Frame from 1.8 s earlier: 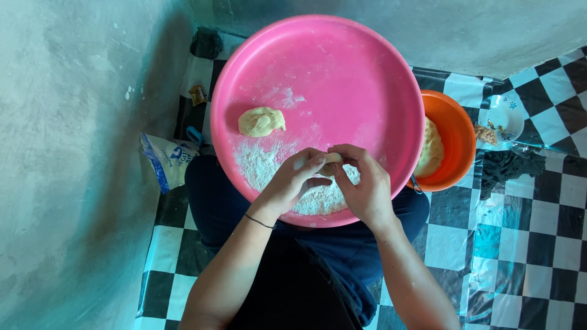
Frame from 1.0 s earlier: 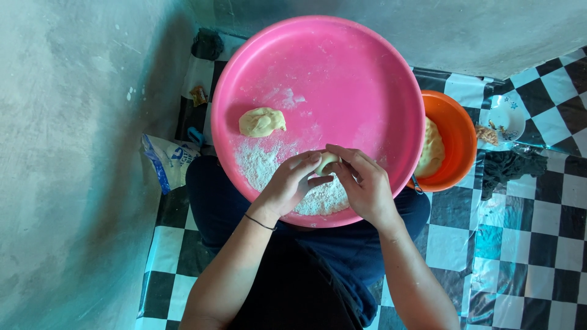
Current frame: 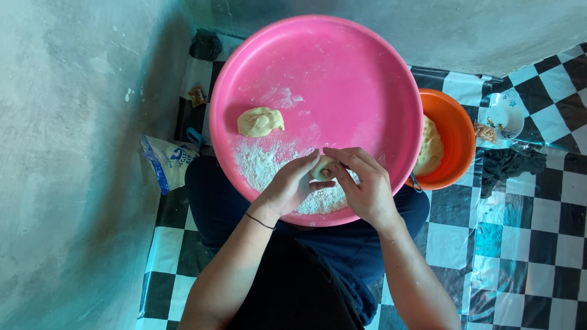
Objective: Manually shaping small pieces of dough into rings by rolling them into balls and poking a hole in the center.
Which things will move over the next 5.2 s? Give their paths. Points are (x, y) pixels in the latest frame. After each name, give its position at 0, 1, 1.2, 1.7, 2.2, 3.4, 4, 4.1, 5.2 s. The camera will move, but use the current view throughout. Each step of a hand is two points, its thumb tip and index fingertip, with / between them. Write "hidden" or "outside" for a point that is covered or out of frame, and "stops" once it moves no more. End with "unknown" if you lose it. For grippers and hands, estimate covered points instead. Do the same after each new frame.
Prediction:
small dough ring: (324, 169) (315, 163) (314, 165) (316, 175) (309, 165) (313, 165) (308, 174) (313, 169) (311, 166)
left hand: (317, 150)/(335, 162) (311, 141)/(326, 144) (311, 141)/(327, 146) (319, 144)/(342, 153) (294, 133)/(320, 128) (305, 137)/(324, 141) (290, 133)/(325, 137) (294, 134)/(326, 135) (301, 135)/(324, 135)
right hand: (331, 163)/(326, 150) (320, 180)/(312, 166) (320, 179)/(312, 167) (341, 155)/(340, 150) (398, 143)/(373, 157) (322, 177)/(312, 164) (326, 169)/(321, 157) (337, 161)/(336, 146) (300, 191)/(303, 163)

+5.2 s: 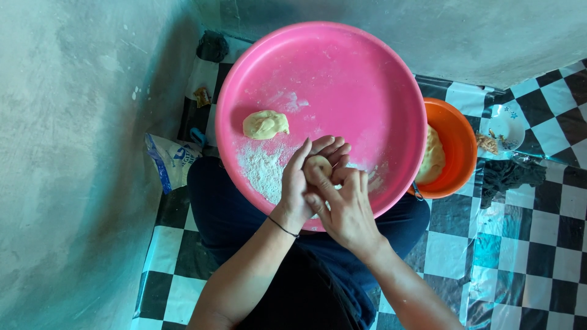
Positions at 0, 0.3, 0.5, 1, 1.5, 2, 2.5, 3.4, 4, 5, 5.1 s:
small dough ring: (317, 170) (316, 169) (310, 169) (320, 174) (324, 180) (311, 168) (318, 169) (309, 177) (320, 168) stops
left hand: (308, 138)/(330, 139) (305, 137)/(328, 138) (297, 136)/(319, 136) (317, 140)/(338, 146) (318, 143)/(346, 127) (306, 142)/(323, 135) (309, 141)/(329, 146) (302, 139)/(318, 131) (317, 138)/(333, 148) (318, 147)/(329, 130) (321, 146)/(334, 132)
right hand: (306, 194)/(309, 167) (305, 194)/(310, 165) (316, 195)/(319, 167) (317, 188)/(320, 175) (335, 175)/(331, 163) (352, 173)/(344, 174) (329, 182)/(322, 171) (313, 192)/(304, 179) (323, 183)/(320, 171) (345, 186)/(340, 173) (333, 190)/(330, 177)

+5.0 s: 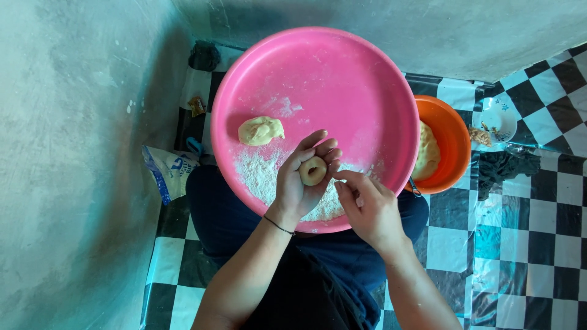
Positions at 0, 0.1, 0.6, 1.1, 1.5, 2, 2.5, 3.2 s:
small dough ring: (313, 171) (316, 171) (322, 182) (317, 174) stops
left hand: (311, 150)/(322, 132) (314, 148)/(327, 134) (330, 163)/(345, 155) (313, 149)/(327, 135) (311, 141)/(341, 137) (304, 138)/(341, 136) (297, 136)/(328, 134) (314, 144)/(329, 146)
right hand: (339, 185)/(334, 173) (329, 190)/(324, 178) (326, 194)/(322, 179) (313, 200)/(323, 158) (316, 197)/(319, 157) (322, 194)/(320, 156) (323, 202)/(317, 182) (320, 191)/(320, 175)

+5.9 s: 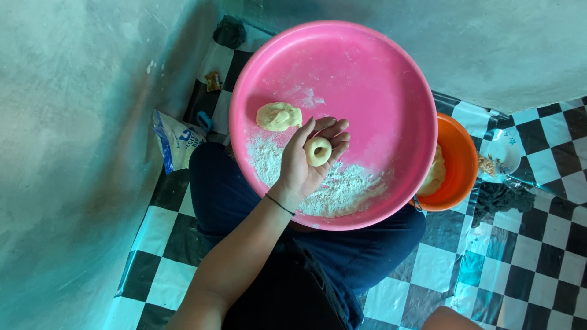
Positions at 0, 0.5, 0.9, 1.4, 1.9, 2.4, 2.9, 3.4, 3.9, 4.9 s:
small dough ring: (317, 151) (323, 154) (331, 160) (334, 167) (338, 169) (332, 171) (321, 158) (327, 162) (335, 169) (334, 168)
left hand: (311, 117)/(328, 119) (318, 124)/(336, 125) (333, 137)/(349, 121) (336, 141)/(349, 129) (340, 148)/(353, 144) (333, 146)/(345, 156) (318, 131)/(323, 137) (318, 133)/(329, 136) (331, 139)/(345, 143) (334, 145)/(348, 132)

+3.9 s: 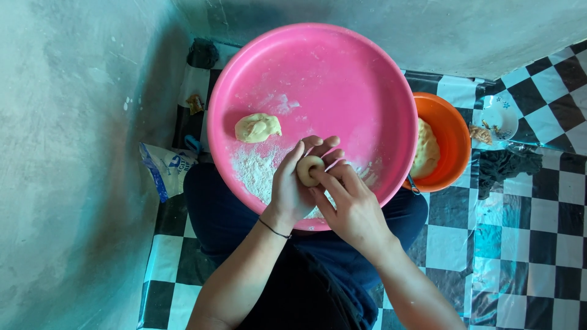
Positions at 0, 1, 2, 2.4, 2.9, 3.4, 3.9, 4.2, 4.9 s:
left hand: (302, 142)/(316, 143) (308, 146)/(320, 130) (308, 150)/(325, 157) (309, 143)/(324, 147) (313, 149)/(328, 151) (310, 152)/(322, 134) (308, 140)/(335, 131) (303, 140)/(324, 128) (308, 144)/(325, 143)
right hand: (315, 184)/(313, 171) (338, 182)/(336, 174) (316, 193)/(315, 178) (326, 191)/(322, 172) (319, 187)/(319, 179) (330, 178)/(328, 157) (309, 185)/(314, 154) (313, 185)/(317, 160) (314, 181)/(317, 169)

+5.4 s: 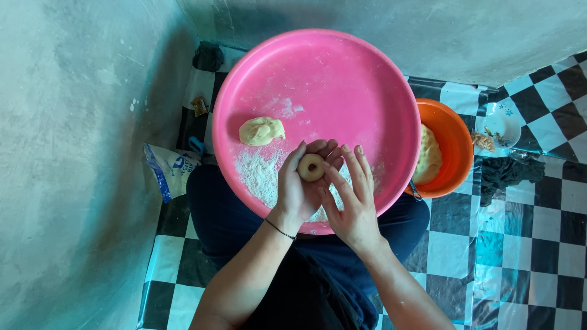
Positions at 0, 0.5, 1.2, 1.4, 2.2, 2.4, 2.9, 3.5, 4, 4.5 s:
small dough ring: (311, 168) (315, 167) (317, 172) (310, 170) (322, 170) (321, 172) (315, 176) (321, 181) (312, 175) (309, 172)
left hand: (302, 143)/(319, 145) (307, 143)/(329, 139) (314, 146)/(330, 148) (303, 144)/(320, 146) (319, 146)/(340, 147) (318, 148)/(336, 152) (309, 149)/(327, 145) (320, 156)/(335, 159) (305, 150)/(325, 136) (299, 143)/(321, 139)
right hand: (324, 184)/(324, 163) (321, 186)/(328, 161) (323, 184)/(321, 174) (376, 196)/(373, 191) (322, 191)/(323, 171) (321, 193)/(322, 171) (356, 199)/(354, 180) (322, 198)/(323, 181) (321, 204)/(330, 163) (317, 207)/(316, 181)

